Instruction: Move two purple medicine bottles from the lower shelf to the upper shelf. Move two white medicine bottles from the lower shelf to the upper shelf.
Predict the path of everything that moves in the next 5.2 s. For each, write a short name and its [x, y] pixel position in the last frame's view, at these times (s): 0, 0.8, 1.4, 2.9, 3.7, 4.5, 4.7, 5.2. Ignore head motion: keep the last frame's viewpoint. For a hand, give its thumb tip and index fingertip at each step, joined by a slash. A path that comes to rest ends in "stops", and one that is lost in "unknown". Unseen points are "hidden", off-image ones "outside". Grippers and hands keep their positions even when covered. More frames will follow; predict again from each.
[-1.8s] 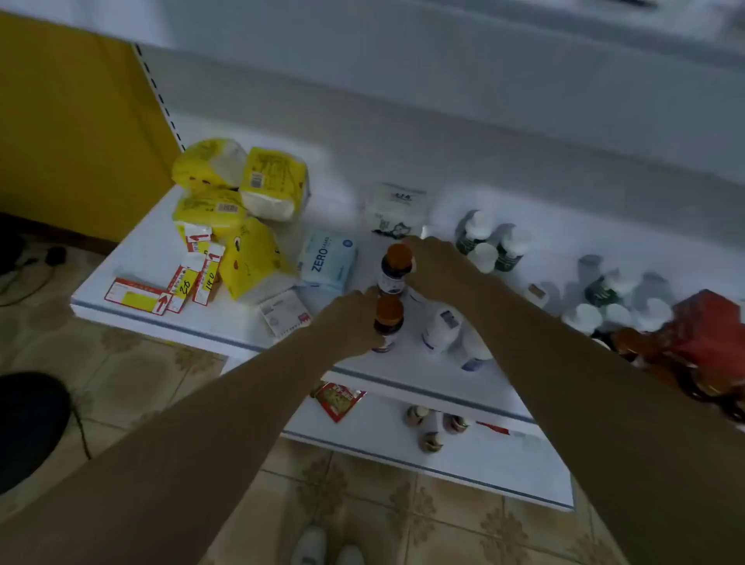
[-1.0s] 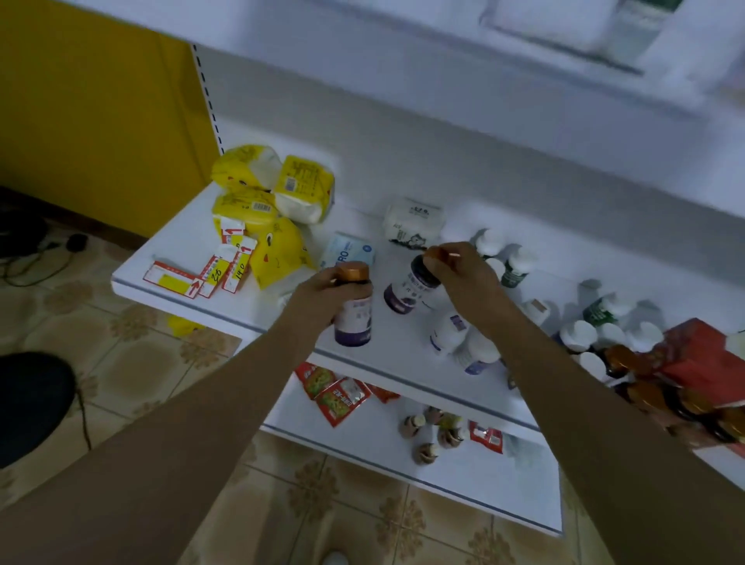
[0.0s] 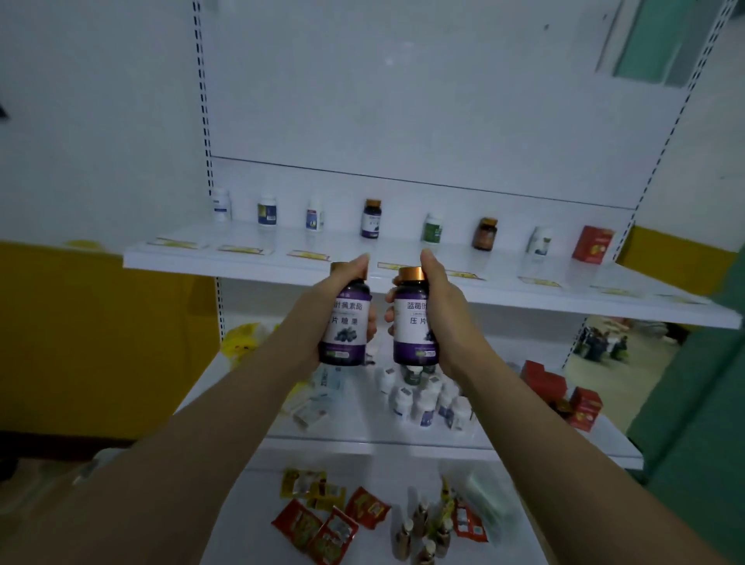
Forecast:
purple bottle with orange cap: [346, 317] [386, 238] [379, 224] stops
purple bottle with orange cap: [414, 317] [436, 240] [404, 218] [391, 222] stops
left hand: [372, 260]/[372, 299] [414, 240]/[410, 225] [392, 221]/[383, 210] [382, 231]/[378, 222] [380, 243]/[361, 233] [422, 358]/[409, 340] [420, 393]/[409, 376] [410, 420]/[394, 402]
right hand: [420, 249]/[392, 282] [419, 211]/[420, 210] [397, 203]/[400, 198] [384, 219]/[400, 201] [406, 236]/[409, 227] [467, 359]/[473, 342] [471, 395]/[472, 375] [456, 412]/[454, 402]

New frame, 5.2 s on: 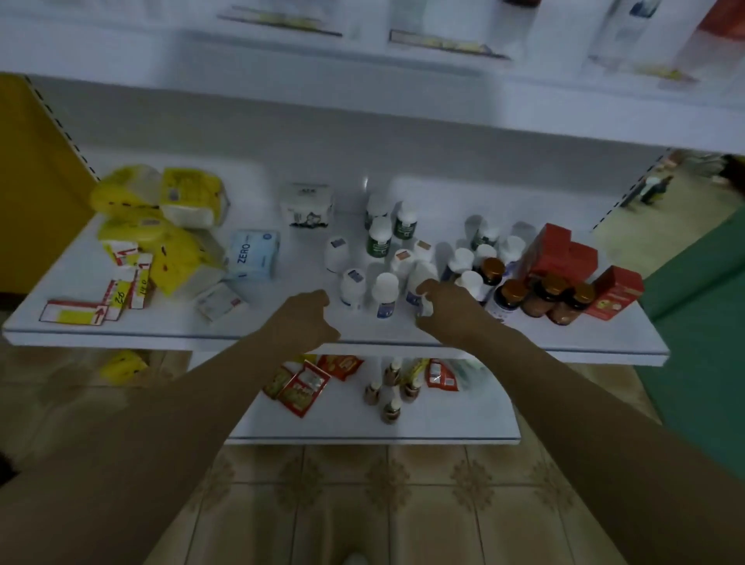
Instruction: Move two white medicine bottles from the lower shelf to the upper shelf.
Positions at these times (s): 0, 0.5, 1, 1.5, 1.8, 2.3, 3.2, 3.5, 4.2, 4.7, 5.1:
white medicine bottle: [336, 253] [336, 253] [338, 268] [307, 271] [259, 242] outside hidden outside outside outside outside
white medicine bottle: [353, 288] [353, 288] [356, 287] [349, 255] [317, 235] hidden hidden outside outside outside outside
left hand: [342, 333]/[326, 300] [328, 262]/[324, 234] [348, 266]/[338, 245] [316, 256]/[306, 243] [271, 178]/[290, 195] unknown
right hand: [418, 320]/[420, 300] [353, 289]/[357, 261] [359, 284]/[360, 263] [345, 251]/[351, 226] [313, 194]/[298, 197] unknown

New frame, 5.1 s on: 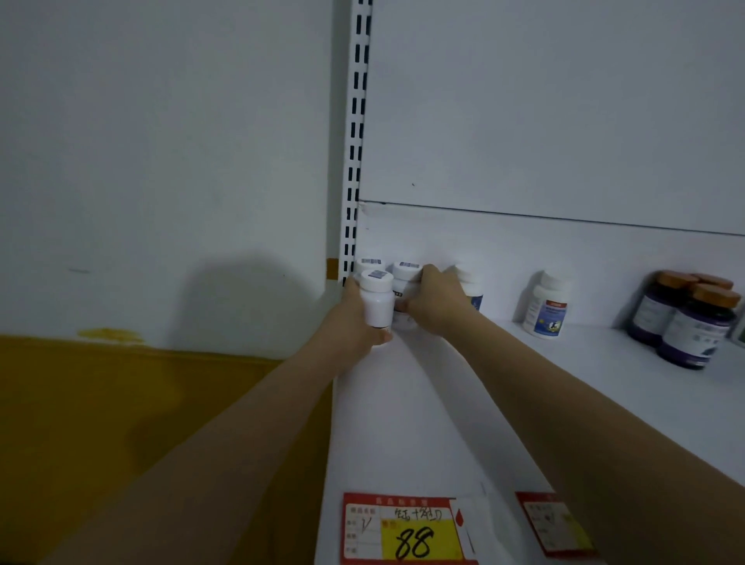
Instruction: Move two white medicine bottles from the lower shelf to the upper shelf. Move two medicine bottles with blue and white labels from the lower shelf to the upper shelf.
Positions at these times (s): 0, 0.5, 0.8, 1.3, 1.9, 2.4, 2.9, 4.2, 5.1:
left hand: [391, 331]/[365, 276] [389, 344]/[373, 311] [388, 342]/[353, 309] [418, 400]/[390, 360] unknown
right hand: [399, 298]/[419, 281] [403, 302]/[420, 283] [412, 300]/[422, 283] [475, 374]/[474, 356] unknown

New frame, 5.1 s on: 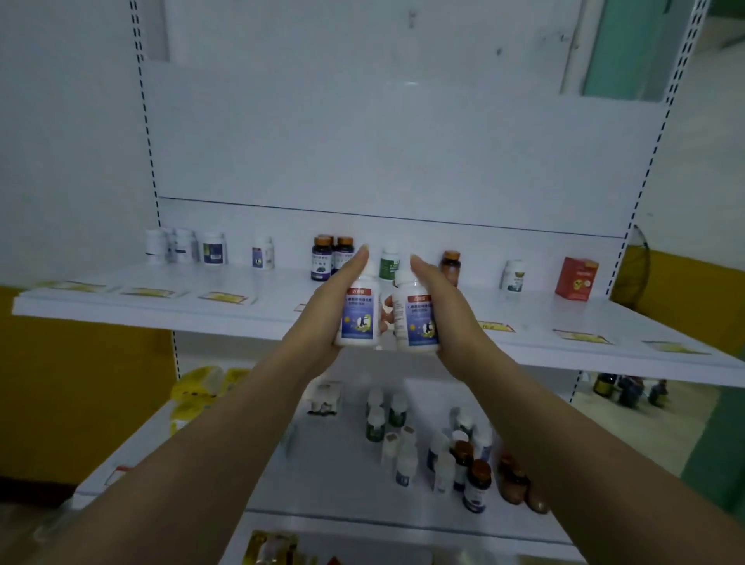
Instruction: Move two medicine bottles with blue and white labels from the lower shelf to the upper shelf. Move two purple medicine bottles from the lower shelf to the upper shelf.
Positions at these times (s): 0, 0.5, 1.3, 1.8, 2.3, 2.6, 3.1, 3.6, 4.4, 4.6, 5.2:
white bottle with blue label: [360, 306] [301, 283] [198, 243] [236, 253] [255, 256] stops
white bottle with blue label: [416, 310] [349, 284] [234, 241] [264, 256] [276, 258] [282, 255] stops
left hand: [372, 252]/[393, 262] [312, 239]/[336, 246] [206, 251]/[204, 231] [241, 264]/[239, 247] [258, 267]/[252, 246] [262, 266]/[251, 250] [262, 269]/[262, 260] [260, 274]/[259, 263] [227, 278]/[233, 249] [257, 299]/[271, 264] [407, 455]/[405, 420]
right hand: [407, 261]/[385, 275] [339, 245]/[321, 259] [214, 233]/[228, 229] [252, 253]/[267, 244] [268, 257]/[282, 246] [273, 255]/[288, 245] [276, 259]/[291, 247] [275, 258]/[288, 253] [271, 277]/[284, 264] [298, 295]/[311, 274] [505, 468]/[493, 446]

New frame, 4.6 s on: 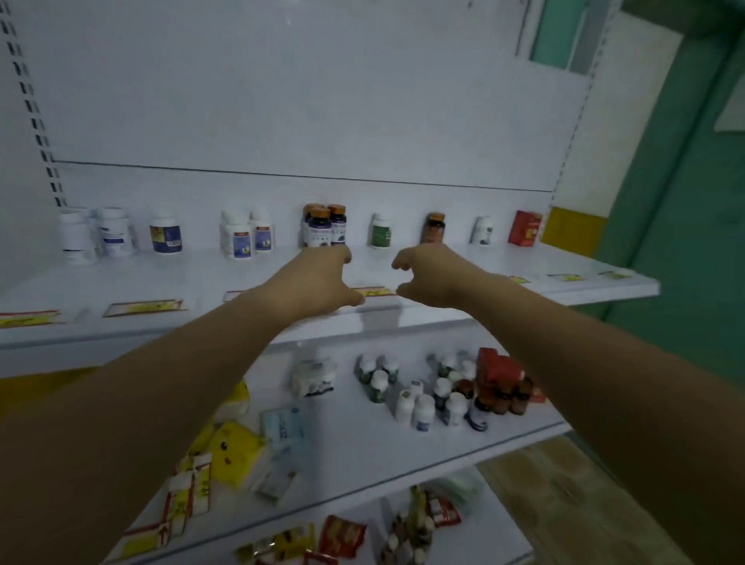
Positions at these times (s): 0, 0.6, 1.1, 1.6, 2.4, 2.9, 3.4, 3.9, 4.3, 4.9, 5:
purple bottle with orange cap: [464, 391] [464, 391] [464, 391] [470, 395] [513, 382] [555, 339] [564, 293] [450, 258] [378, 238] [335, 238] [333, 239]
purple bottle with orange cap: [478, 411] [478, 411] [478, 411] [482, 410] [530, 386] [588, 326] [592, 279] [511, 241] [420, 231] [362, 235] [358, 236]
left hand: [368, 295]/[351, 251] [515, 407]/[489, 378] [483, 402]/[471, 388] [471, 389]/[458, 382] [509, 356]/[503, 357] [542, 296]/[551, 314] [557, 237]/[555, 264] [469, 246]/[444, 232] [401, 224]/[379, 211] [350, 241]/[330, 217] [348, 252]/[330, 224]
right hand: [397, 282]/[390, 256] [589, 392]/[566, 379] [534, 405]/[524, 395] [487, 406]/[486, 384] [525, 365]/[517, 367] [571, 290]/[559, 306] [576, 231]/[553, 251] [478, 228]/[481, 224] [401, 221]/[392, 204] [348, 239]/[351, 230] [346, 243]/[348, 235]

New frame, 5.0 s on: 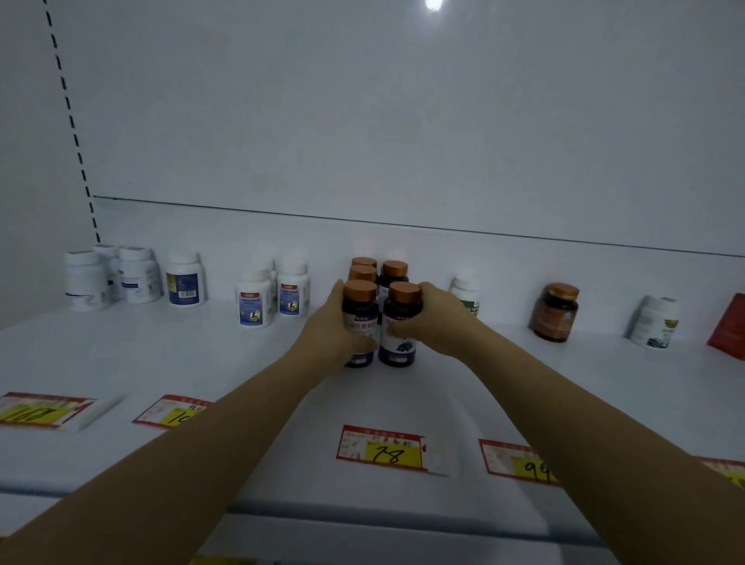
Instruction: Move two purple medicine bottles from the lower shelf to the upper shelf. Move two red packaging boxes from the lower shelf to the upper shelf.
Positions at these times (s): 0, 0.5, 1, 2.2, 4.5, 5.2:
purple bottle with orange cap: [360, 324] [362, 316] [362, 314] [401, 365] hidden hidden
purple bottle with orange cap: [400, 325] [391, 308] [391, 302] [446, 354] hidden hidden
left hand: [384, 345]/[369, 295] [386, 340]/[360, 279] [384, 336]/[358, 281] [586, 502]/[500, 404] outside outside
right hand: [385, 328]/[395, 314] [380, 307]/[397, 298] [383, 303]/[397, 301] [680, 478]/[632, 426] outside outside

